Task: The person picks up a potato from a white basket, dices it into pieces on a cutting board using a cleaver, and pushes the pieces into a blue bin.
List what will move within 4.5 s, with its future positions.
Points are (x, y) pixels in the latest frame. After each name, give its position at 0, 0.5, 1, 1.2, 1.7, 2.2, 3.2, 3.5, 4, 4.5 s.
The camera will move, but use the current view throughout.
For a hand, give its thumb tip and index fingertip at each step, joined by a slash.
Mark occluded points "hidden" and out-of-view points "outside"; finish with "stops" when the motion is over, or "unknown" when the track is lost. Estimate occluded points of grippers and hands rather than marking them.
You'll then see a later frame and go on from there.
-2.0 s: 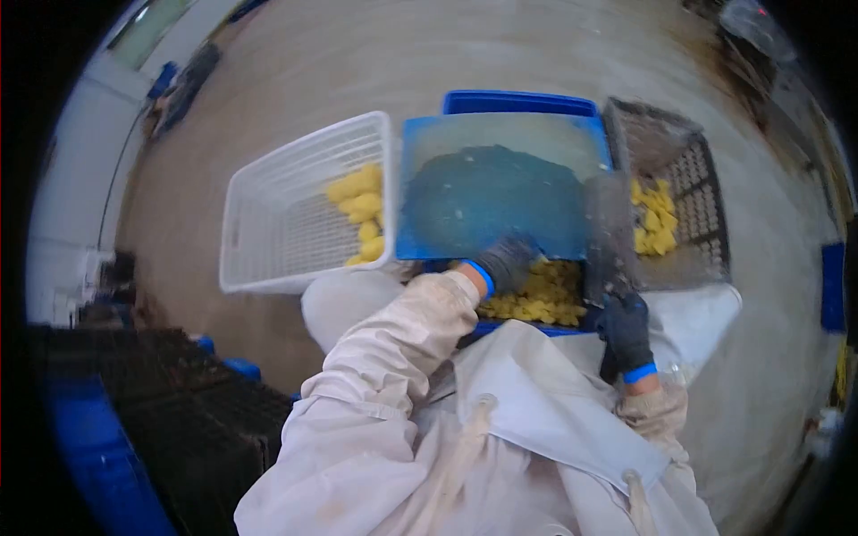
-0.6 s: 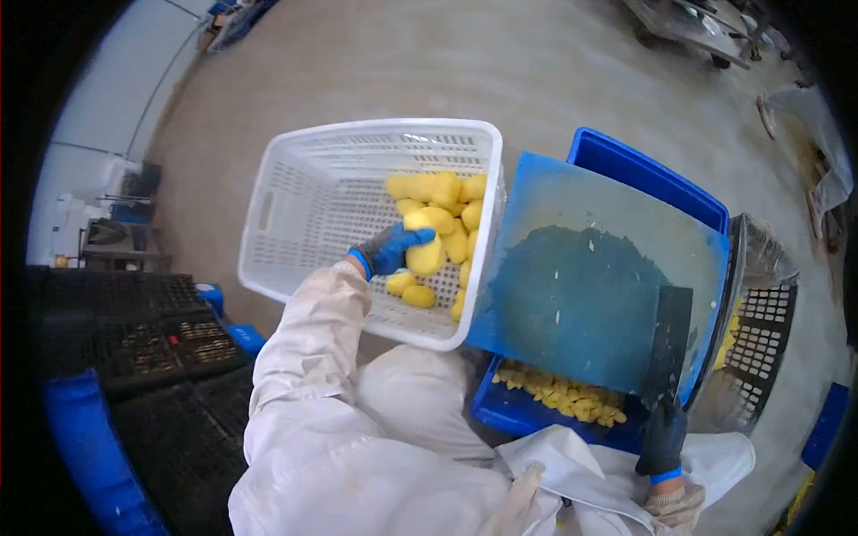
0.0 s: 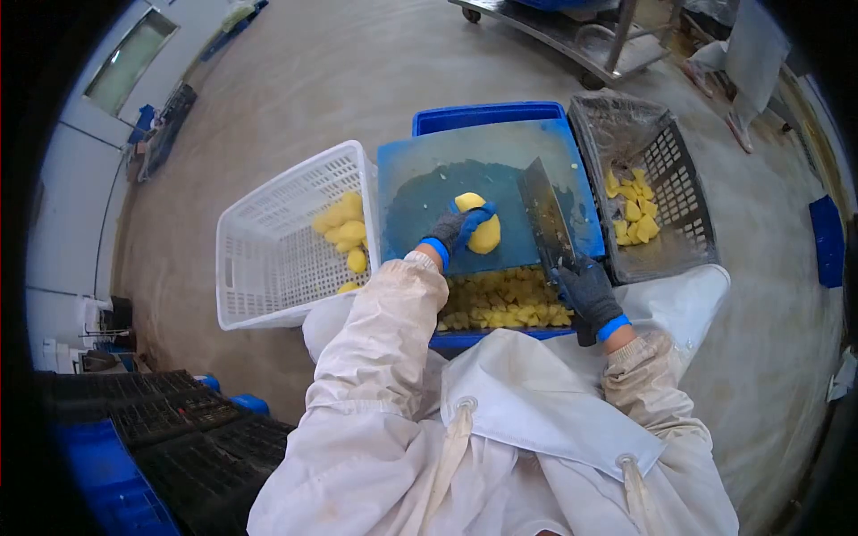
steel cleaver: (547, 217) (538, 238) (513, 222) (513, 219) (505, 219) (484, 208) (482, 221) (481, 213) (454, 208) (479, 220)
peeled yellow potato: (479, 224) (473, 227) (481, 223) (476, 224) (477, 222) (473, 219) (470, 218) (466, 214) (456, 225) (437, 239)
left hand: (491, 203)/(480, 202) (460, 225)/(452, 214) (482, 209)/(454, 197) (469, 213)/(445, 198) (472, 213)/(445, 200) (473, 215)/(446, 201) (466, 218)/(456, 207) (467, 215)/(455, 205) (454, 220)/(443, 208) (429, 233)/(418, 226)
right hand: (557, 268)/(561, 262) (545, 290)/(545, 289) (521, 275)/(526, 266) (531, 275)/(534, 264) (533, 275)/(536, 271) (501, 261)/(507, 259) (505, 281)/(517, 278) (505, 265)/(515, 266) (474, 256)/(484, 251) (496, 289)/(505, 278)

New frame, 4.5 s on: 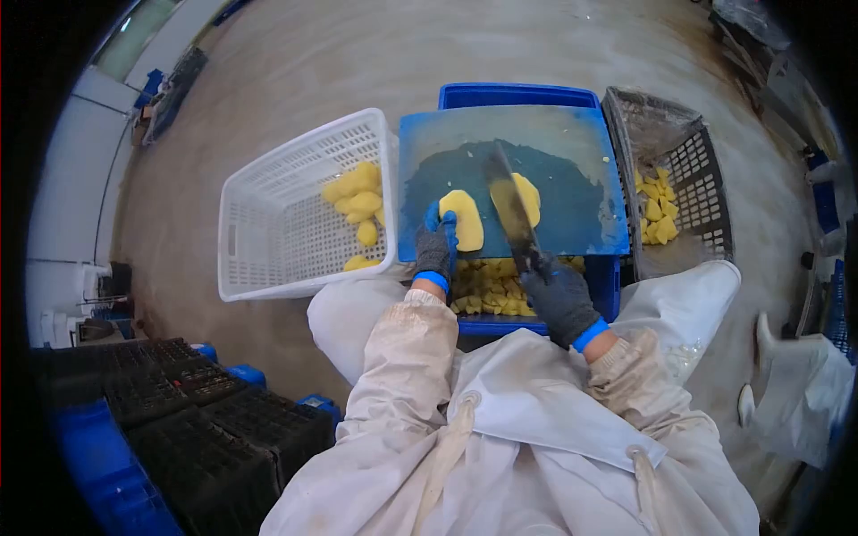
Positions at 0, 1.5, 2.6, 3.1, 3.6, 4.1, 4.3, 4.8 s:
steel cleaver: (509, 204) (489, 231) (486, 226) (494, 228) (492, 246) (483, 240) (505, 241) (562, 239)
left hand: (453, 212)/(441, 203) (449, 224)/(434, 209) (445, 225)/(436, 209) (442, 228)/(432, 229) (449, 226)/(447, 223) (448, 222)/(447, 220) (442, 224)/(420, 213) (456, 238)/(438, 199)
right hand: (522, 278)/(530, 267) (519, 283)/(526, 282) (525, 275)/(531, 268) (521, 278)/(527, 274) (524, 300)/(533, 297) (514, 285)/(523, 285) (528, 293)/(531, 290) (573, 294)/(566, 294)

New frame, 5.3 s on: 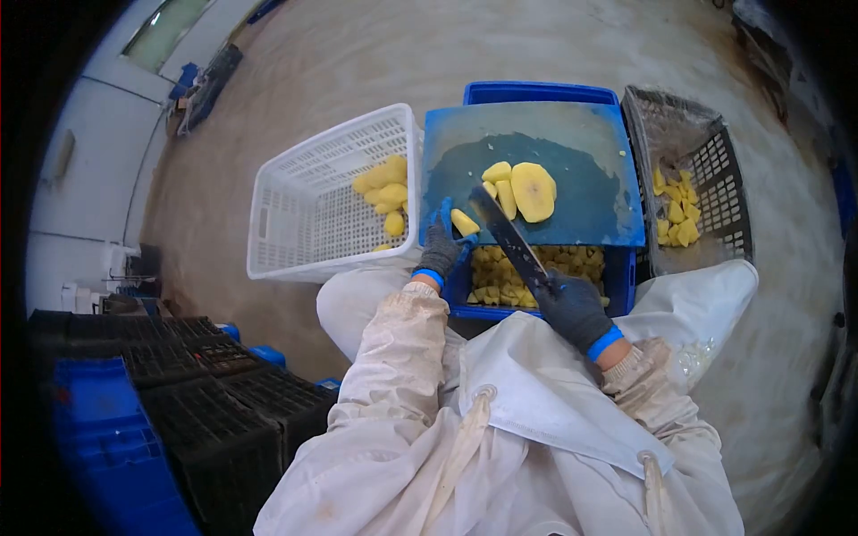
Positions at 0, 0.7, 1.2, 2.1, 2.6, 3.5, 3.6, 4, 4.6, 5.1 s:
steel cleaver: (508, 237) (478, 231) (538, 204) (578, 220) (540, 224) (527, 220) (542, 222) (509, 237) (574, 230) (558, 233)
peeled yellow potato: (464, 222) (462, 219) (454, 218) (527, 121) hidden hidden hidden hidden hidden hidden
left hand: (475, 238)/(447, 198) (475, 238)/(447, 205) (466, 234)/(443, 206) (533, 135)/(522, 112) (483, 225)/(470, 208) (469, 227)/(472, 203) (472, 226)/(485, 205) (487, 233)/(477, 222) (498, 244)/(482, 209) (505, 236)/(498, 219)
right hand: (540, 285)/(544, 284) (521, 276)/(531, 273) (562, 259)/(559, 252) (587, 270)/(584, 271) (567, 279)/(571, 276) (555, 279)/(559, 275) (569, 277)/(573, 272) (540, 288)/(548, 287) (589, 286)/(588, 288) (577, 289)/(579, 293)

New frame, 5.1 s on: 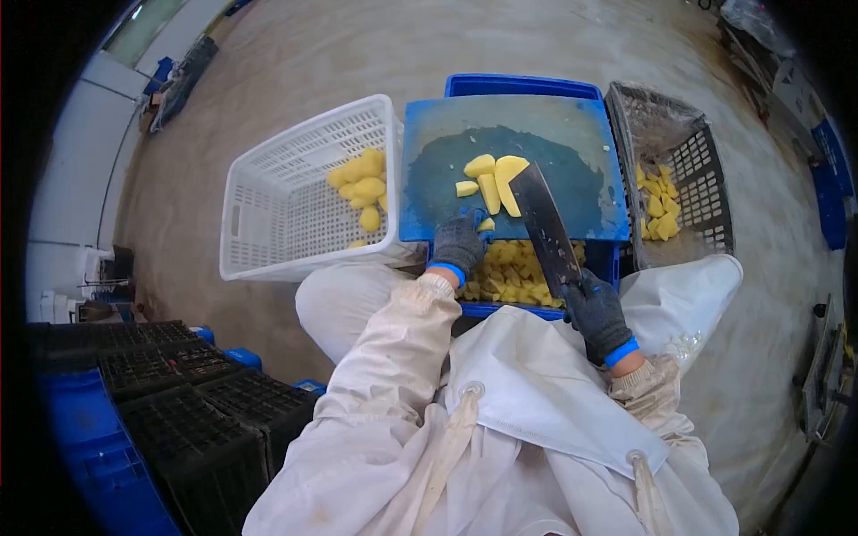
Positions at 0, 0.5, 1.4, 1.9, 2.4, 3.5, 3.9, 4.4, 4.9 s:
steel cleaver: (546, 228) (479, 234) (510, 213) (509, 209) (567, 221) (510, 219) (502, 223) (542, 217) (558, 218)
left hand: (488, 231)/(481, 213) (439, 222)/(434, 210) (463, 191)/(458, 179) (466, 192)/(465, 174) (484, 193)/(493, 176) (471, 215)/(465, 202) (472, 215)/(465, 202) (482, 220)/(464, 195) (492, 210)/(474, 192)
right hand: (566, 284)/(567, 288) (513, 281)/(521, 280) (533, 267)/(539, 268) (530, 260)/(532, 259) (581, 278)/(578, 274) (536, 267)/(545, 264) (534, 273)/(543, 271) (562, 277)/(567, 277) (575, 275)/(576, 277)

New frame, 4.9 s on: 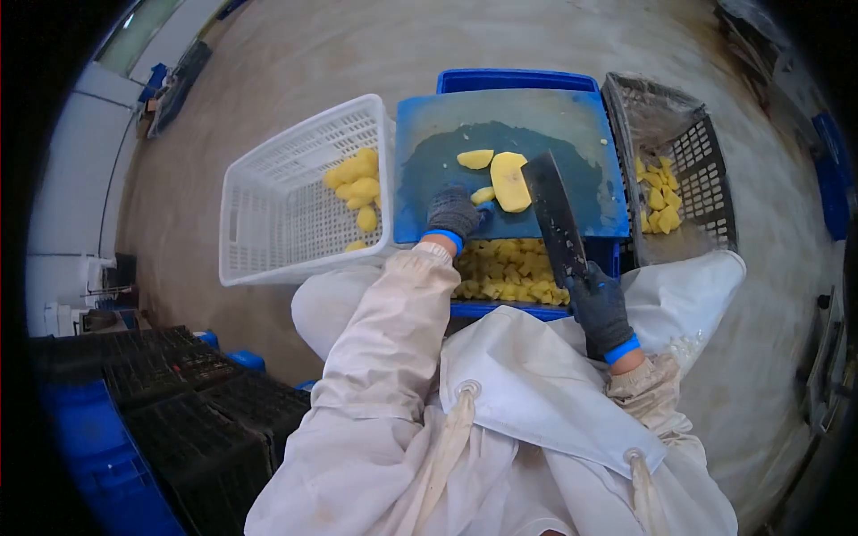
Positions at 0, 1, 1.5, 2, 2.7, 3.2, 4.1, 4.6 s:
steel cleaver: (554, 217) (584, 209) (602, 205) (615, 217) (629, 224) (654, 221) (650, 216) (544, 209)
rounded potato wedge: (475, 158) (475, 158) (475, 158) (475, 158) (475, 158) (475, 158) (469, 185) (478, 187)
left hand: (487, 209)/(468, 190) (467, 215)/(456, 204) (495, 273)/(498, 270) (499, 254)/(498, 250) (520, 254)/(514, 239) (462, 273)/(475, 264) (463, 207)/(451, 171) (477, 199)/(464, 169)
right hand: (572, 275)/(574, 277) (586, 264)/(584, 261) (597, 257)/(595, 255) (607, 264)/(605, 264) (619, 274)/(617, 273) (636, 271)/(632, 271) (629, 270)/(629, 266) (565, 278)/(567, 275)

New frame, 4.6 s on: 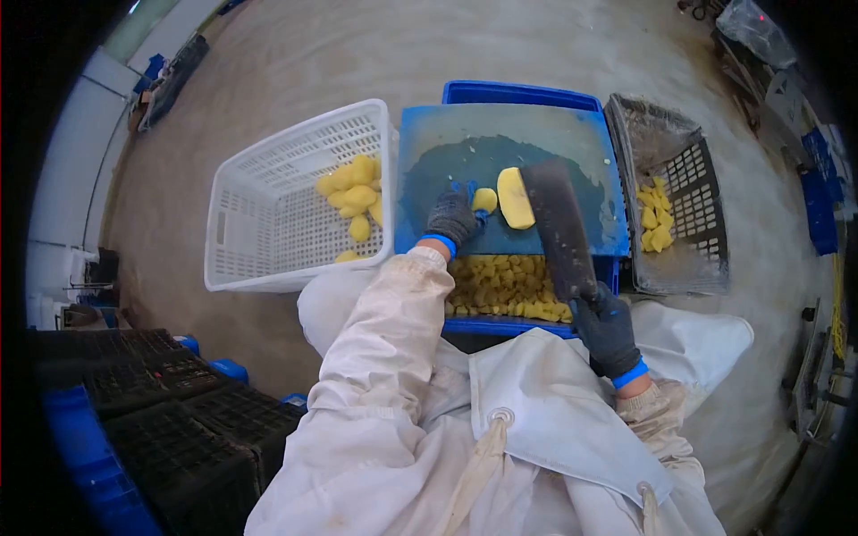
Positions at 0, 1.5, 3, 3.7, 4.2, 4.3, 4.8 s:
steel cleaver: (558, 228) (465, 229) (489, 243) (615, 234) (607, 231) (600, 230) (565, 235)
thick oval potato slice with a dark spot: (516, 197) (516, 197) (516, 197) (523, 192) (477, 206) (467, 208) (470, 207)
rounded potato wedge: (484, 201) (447, 222) (455, 223) hidden hidden hidden hidden
left hand: (483, 214)/(471, 182) (444, 230)/(436, 226) (457, 235)/(450, 214) (544, 214)/(502, 170) (463, 207)/(462, 198) (459, 216)/(456, 204) (468, 232)/(448, 193)
right hand: (577, 296)/(577, 293) (504, 274)/(510, 269) (515, 296)/(523, 291) (609, 290)/(605, 283) (606, 291)/(602, 283) (600, 294)/(598, 286) (577, 294)/(575, 288)

